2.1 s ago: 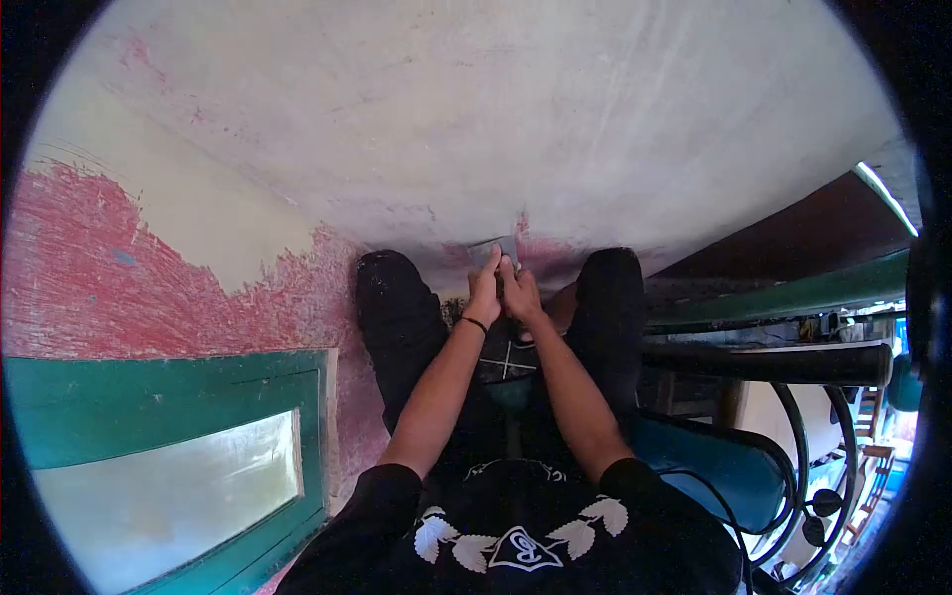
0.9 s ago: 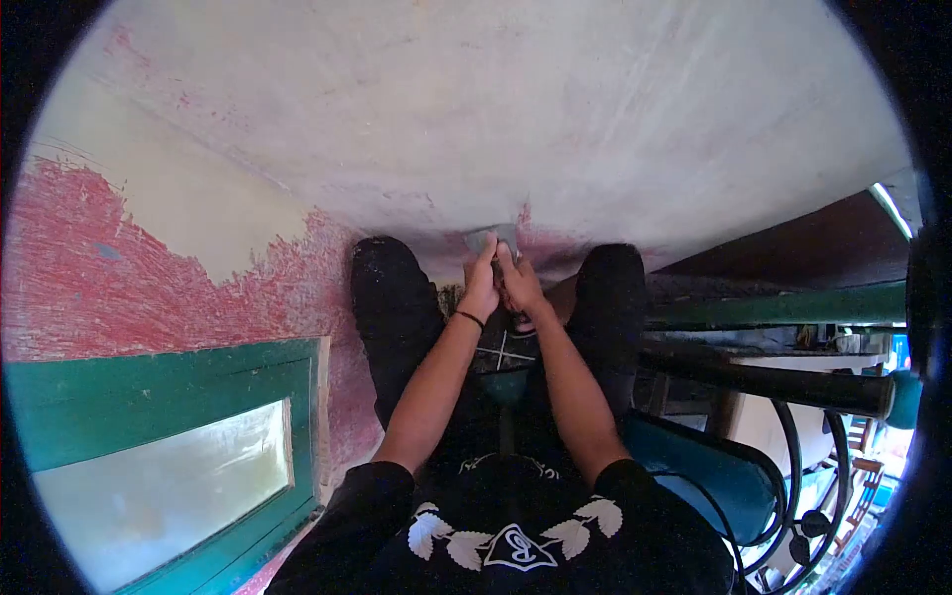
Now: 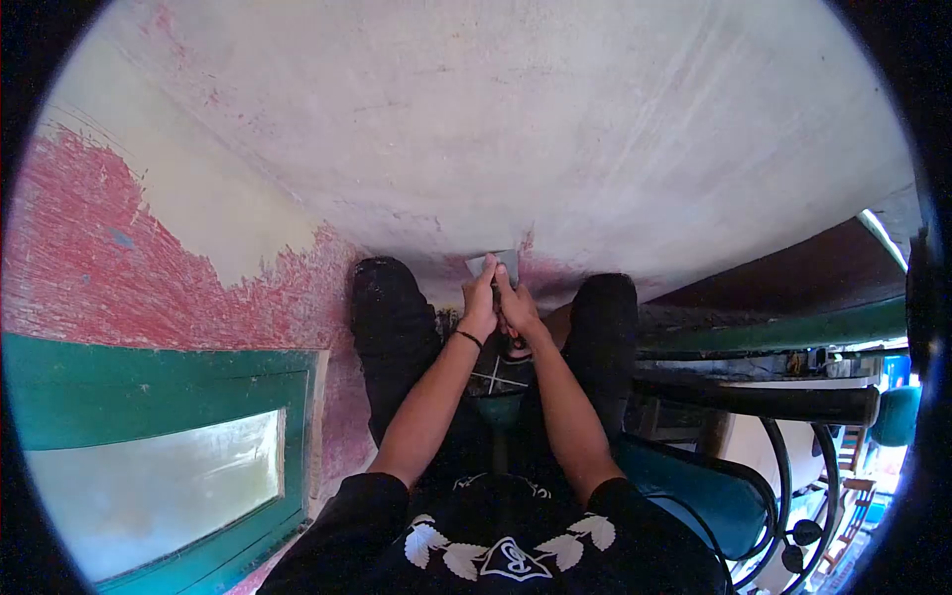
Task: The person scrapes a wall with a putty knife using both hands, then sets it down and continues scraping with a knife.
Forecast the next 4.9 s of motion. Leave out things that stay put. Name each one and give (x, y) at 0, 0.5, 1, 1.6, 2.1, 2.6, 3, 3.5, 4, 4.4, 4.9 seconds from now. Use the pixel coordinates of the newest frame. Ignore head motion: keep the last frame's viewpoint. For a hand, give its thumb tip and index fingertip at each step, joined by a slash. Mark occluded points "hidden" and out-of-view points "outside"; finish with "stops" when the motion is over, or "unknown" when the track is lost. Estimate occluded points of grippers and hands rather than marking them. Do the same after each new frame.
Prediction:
left hand: (489, 259)/(496, 272) (490, 241)/(504, 252) (497, 257)/(500, 255) stops
right hand: (499, 266)/(496, 307) (501, 251)/(504, 285) (507, 265)/(506, 294) (507, 272)/(511, 302) (507, 263)/(515, 275) (512, 263)/(512, 291) (505, 265)/(508, 285) (503, 269)/(499, 298) (505, 271)/(503, 300) (504, 264)/(501, 288) (501, 266)/(498, 296)

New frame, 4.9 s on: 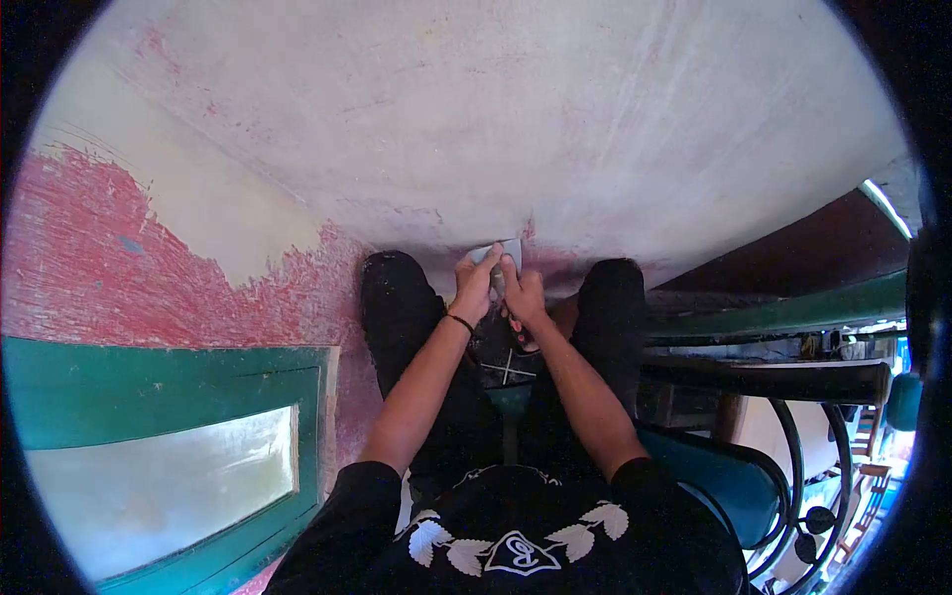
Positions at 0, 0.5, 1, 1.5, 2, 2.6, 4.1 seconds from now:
right hand: (504, 255)/(503, 286) (507, 256)/(506, 290) (506, 257)/(505, 292) (507, 255)/(507, 291) (509, 249)/(514, 264) (508, 251)/(513, 268) (505, 259)/(509, 286)

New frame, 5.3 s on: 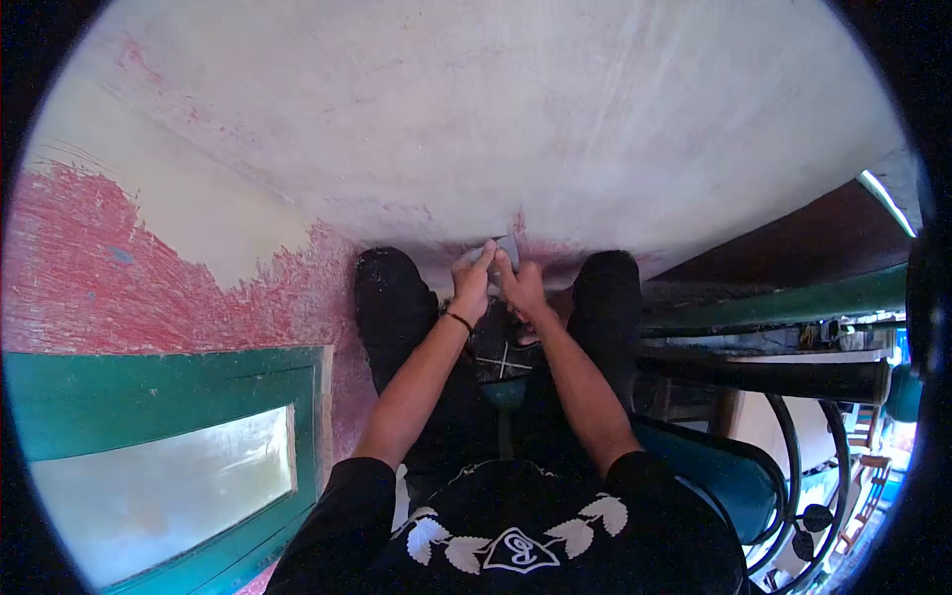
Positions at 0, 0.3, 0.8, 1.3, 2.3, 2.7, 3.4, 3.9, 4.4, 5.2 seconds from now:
metal putty knife: (495, 259) (495, 259) (496, 258) (492, 257) (490, 266) (489, 260) (496, 259) (495, 262) (494, 262) (493, 233)
left hand: (489, 243)/(496, 248) (488, 241)/(492, 245) (488, 245)/(492, 248) (487, 241)/(490, 245) (474, 238)/(479, 238) (501, 256)/(503, 257) (495, 246)/(499, 250) (488, 246)/(495, 251) (489, 246)/(497, 251) (485, 217)/(495, 226)
right hand: (500, 251)/(506, 288) (497, 253)/(506, 280) (498, 253)/(508, 280) (495, 248)/(501, 279) (501, 283)/(501, 294) (500, 274)/(504, 293) (498, 273)/(502, 293) (496, 276)/(499, 296) (494, 271)/(501, 295) (494, 240)/(504, 249)

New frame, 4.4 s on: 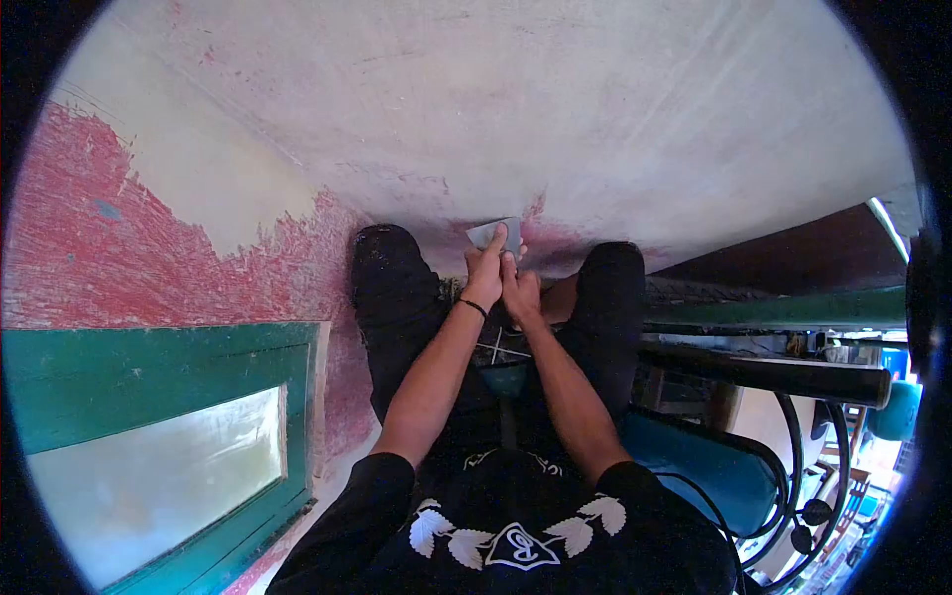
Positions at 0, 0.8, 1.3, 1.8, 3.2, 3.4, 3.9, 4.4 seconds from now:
metal putty knife: (504, 244) (509, 214) (508, 246) (504, 245) (509, 245) (513, 232) (508, 244) (509, 243)
left hand: (502, 227)/(508, 234) (503, 197)/(511, 207) (504, 228)/(513, 239) (502, 226)/(504, 233) (507, 227)/(509, 232) (509, 213)/(513, 221) (507, 225)/(507, 230) (509, 228)/(509, 233)
right hand: (505, 254)/(507, 278) (509, 222)/(516, 232) (510, 252)/(509, 273) (502, 254)/(504, 279) (506, 248)/(506, 270) (510, 237)/(512, 260) (507, 248)/(511, 276) (508, 249)/(507, 277)

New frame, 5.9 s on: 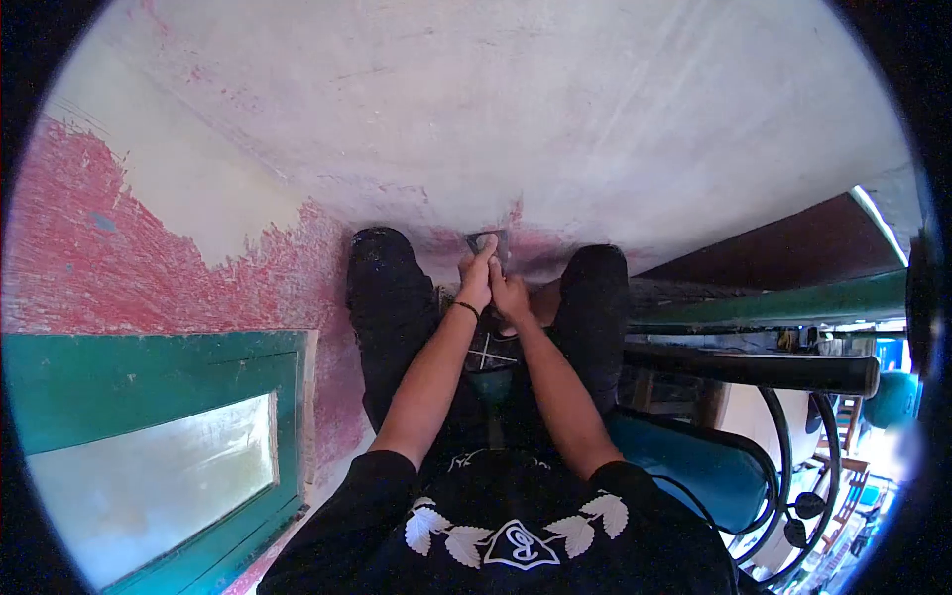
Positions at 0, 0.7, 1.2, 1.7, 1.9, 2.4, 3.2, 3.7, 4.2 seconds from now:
metal putty knife: (494, 254) (491, 255) (490, 254) (479, 263) (465, 263) (498, 239) (596, 106) (577, 126) (567, 167)
left hand: (491, 238)/(491, 246) (488, 239)/(486, 246) (485, 237)/(487, 246) (470, 241)/(472, 251) (450, 231)/(450, 236) (457, 213)/(481, 211) (481, 209)/(490, 212) (479, 203)/(485, 217) (475, 204)/(481, 215)
right hand: (491, 260)/(494, 286) (488, 259)/(491, 272) (484, 260)/(492, 283) (475, 283)/(483, 299) (473, 289)/(483, 285) (534, 275)/(555, 260) (751, 83)/(713, 140) (636, 98)/(634, 149) (613, 160)/(606, 189)

